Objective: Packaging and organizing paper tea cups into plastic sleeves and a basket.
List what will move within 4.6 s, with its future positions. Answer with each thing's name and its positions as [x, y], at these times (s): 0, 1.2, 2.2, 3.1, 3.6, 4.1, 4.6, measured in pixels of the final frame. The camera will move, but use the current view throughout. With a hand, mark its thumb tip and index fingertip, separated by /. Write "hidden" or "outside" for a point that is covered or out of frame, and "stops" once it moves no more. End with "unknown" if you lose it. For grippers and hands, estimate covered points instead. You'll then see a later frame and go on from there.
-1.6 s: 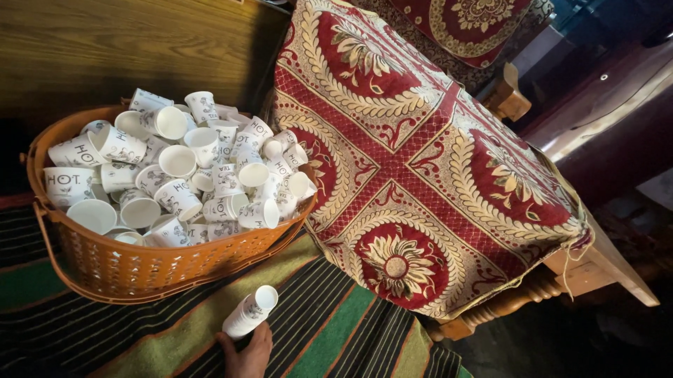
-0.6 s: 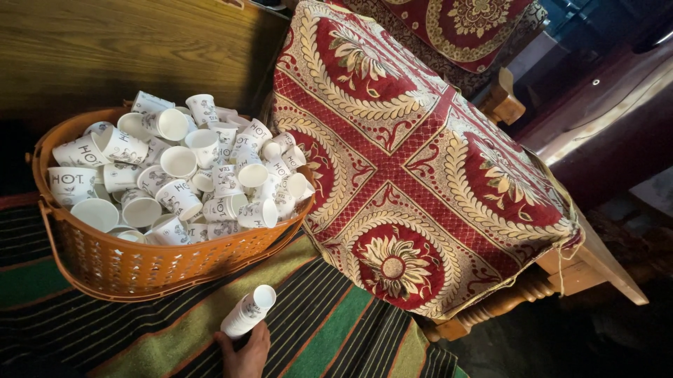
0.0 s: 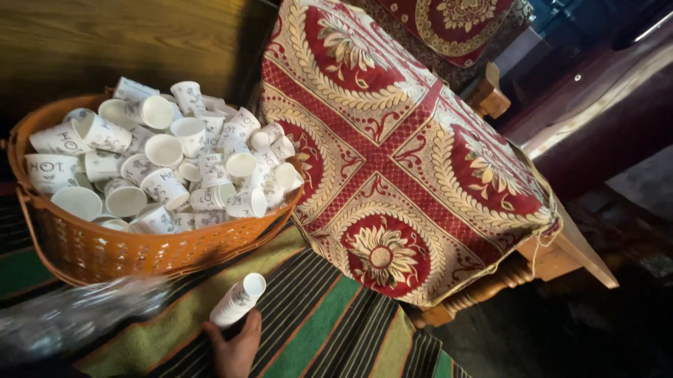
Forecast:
stack of white paper cups: [238, 300] [252, 300] stops
clear plastic sleeve: [79, 315] [243, 286] [241, 308] [225, 329] [229, 326] [220, 311] [177, 275]
left hand: [178, 337]/[205, 313] [186, 265]/[193, 265] [181, 328]/[204, 244] [244, 314]/[247, 290] [236, 314]/[239, 295] [219, 293]/[222, 285] [162, 257]/[165, 266]
right hand: [208, 324]/[242, 303] [327, 294]/[341, 271] [374, 292]/[363, 287] [298, 287]/[305, 276] [301, 290]/[299, 286] [263, 314]/[289, 275] [205, 336]/[212, 323]

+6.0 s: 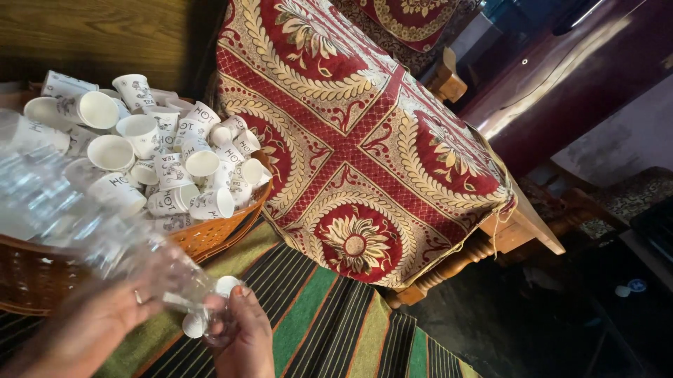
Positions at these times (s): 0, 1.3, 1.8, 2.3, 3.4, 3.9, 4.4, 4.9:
stack of white paper cups: [210, 307] [210, 307] [210, 307] [210, 307] [210, 307] [210, 307] [222, 315] [218, 315]
clear plastic sleeve: [105, 231] [114, 329] [120, 331] [126, 333] [208, 341] [198, 350] [182, 262] [186, 260]
right hand: [240, 290]/[232, 288] [240, 282]/[234, 288] [220, 304]/[256, 264] [194, 332]/[196, 265] [246, 294]/[240, 280] [210, 311]/[230, 282] [203, 319]/[229, 287] [244, 317]/[239, 311]

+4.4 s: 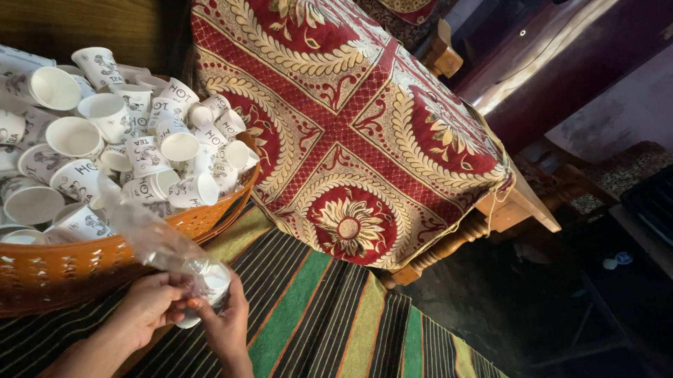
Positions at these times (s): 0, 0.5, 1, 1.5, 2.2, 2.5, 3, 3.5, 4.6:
clear plastic sleeve: [163, 244] [168, 242] [201, 248] [222, 262] [219, 270] [217, 267] [215, 266] [215, 266] [211, 277]
left hand: [187, 288]/[192, 284] [190, 289]/[192, 284] [188, 289]/[190, 287] [179, 301]/[182, 289] [166, 306]/[164, 291] [205, 315]/[195, 255] [203, 314]/[189, 283] [199, 321]/[190, 285] [221, 305]/[208, 256]
right hand: [187, 301]/[214, 267] [230, 297]/[225, 291] [225, 300]/[229, 293] [211, 311]/[218, 305] [201, 321]/[214, 317] [201, 322]/[212, 316] [202, 324]/[212, 317] [198, 323]/[236, 272] [178, 318]/[194, 291]

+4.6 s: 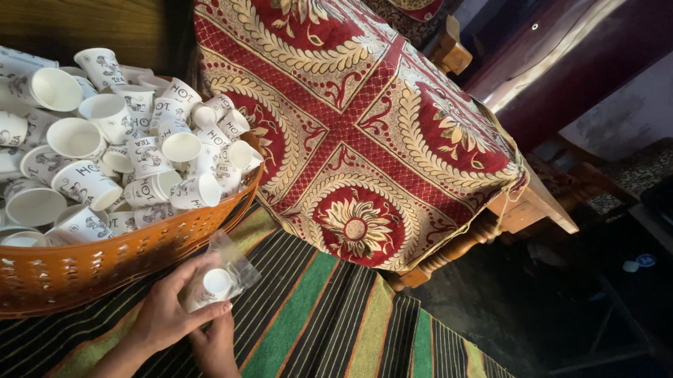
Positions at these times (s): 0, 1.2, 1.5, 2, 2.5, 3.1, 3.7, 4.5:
stack of white paper cups: [209, 290] [212, 295] [210, 294] [195, 283] [241, 290] [216, 278] [210, 291] [211, 302]
clear plastic sleeve: [217, 279] [213, 291] [213, 290] [192, 282] [238, 291] [215, 280] [212, 287] [218, 296]
left hand: [226, 308]/[213, 258] [184, 315]/[191, 289] [216, 323]/[208, 261] [213, 302]/[200, 285] [212, 290]/[207, 314] [207, 287]/[213, 268] [202, 291]/[198, 285] [217, 287]/[219, 273]
right hand: [185, 320]/[200, 293] [181, 307]/[202, 285] [182, 308]/[198, 283] [201, 315]/[226, 288] [238, 294]/[269, 272] [228, 288]/[232, 274] [215, 296]/[218, 282] [227, 293]/[231, 282]

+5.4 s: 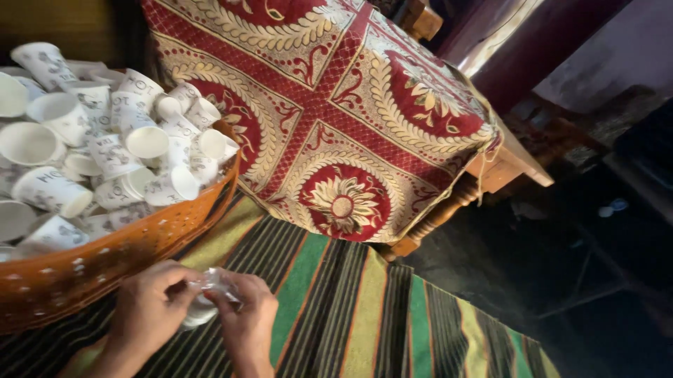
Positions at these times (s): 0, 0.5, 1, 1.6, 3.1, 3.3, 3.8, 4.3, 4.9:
stack of white paper cups: [202, 303] [197, 305] [198, 304] [203, 306] [199, 299] [199, 297] [206, 293] [208, 290] [211, 290]
clear plastic sleeve: [208, 291] [202, 293] [207, 291] [213, 294] [202, 283] [204, 277] [208, 288] stops
left hand: [199, 284]/[198, 276] [201, 285]/[196, 274] [195, 287]/[196, 274] [200, 291]/[198, 276] [195, 288]/[186, 280] [198, 286]/[187, 268] [187, 293]/[210, 266] [191, 309]/[207, 279] [198, 311]/[215, 275]
right hand: [210, 293]/[222, 275] [209, 292]/[216, 279] [212, 291]/[225, 269] [214, 298]/[227, 271] [203, 292]/[222, 280] [209, 290]/[226, 285] [209, 304]/[213, 290] [212, 315]/[215, 287] [212, 315]/[219, 277]

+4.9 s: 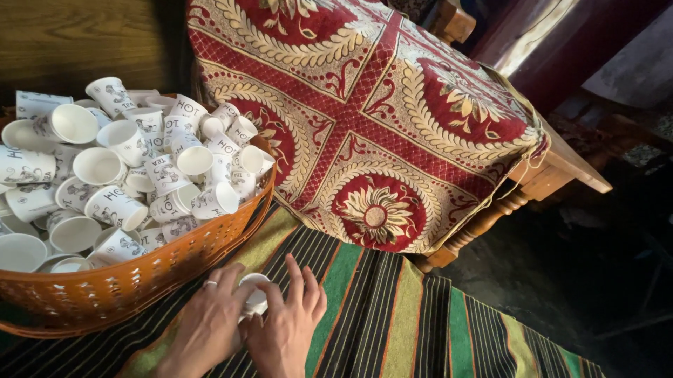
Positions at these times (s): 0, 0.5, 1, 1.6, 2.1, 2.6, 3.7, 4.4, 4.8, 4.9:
stack of white paper cups: [251, 297] [250, 304] [275, 284] [291, 251] [300, 222] [281, 196] [279, 200] [260, 189] stops
clear plastic sleeve: [251, 298] [250, 306] [280, 285] [294, 252] [302, 223] [282, 197] [280, 201] [262, 190] stops
left hand: [240, 317]/[255, 283] [247, 320]/[259, 269] [235, 288]/[243, 283] [241, 300]/[244, 300] [238, 304]/[233, 305] [244, 307]/[240, 308] [246, 307]/[239, 311] [241, 301]/[236, 301] [239, 292]/[236, 295] [239, 293]/[236, 296]
right hand: [253, 322]/[259, 285] [260, 320]/[264, 278] [260, 297]/[277, 282] [266, 273]/[292, 260] [275, 245]/[294, 234] [264, 223]/[286, 208] [264, 232]/[283, 221] [292, 222]/[317, 207] [223, 195]/[244, 160] [209, 201]/[232, 162]

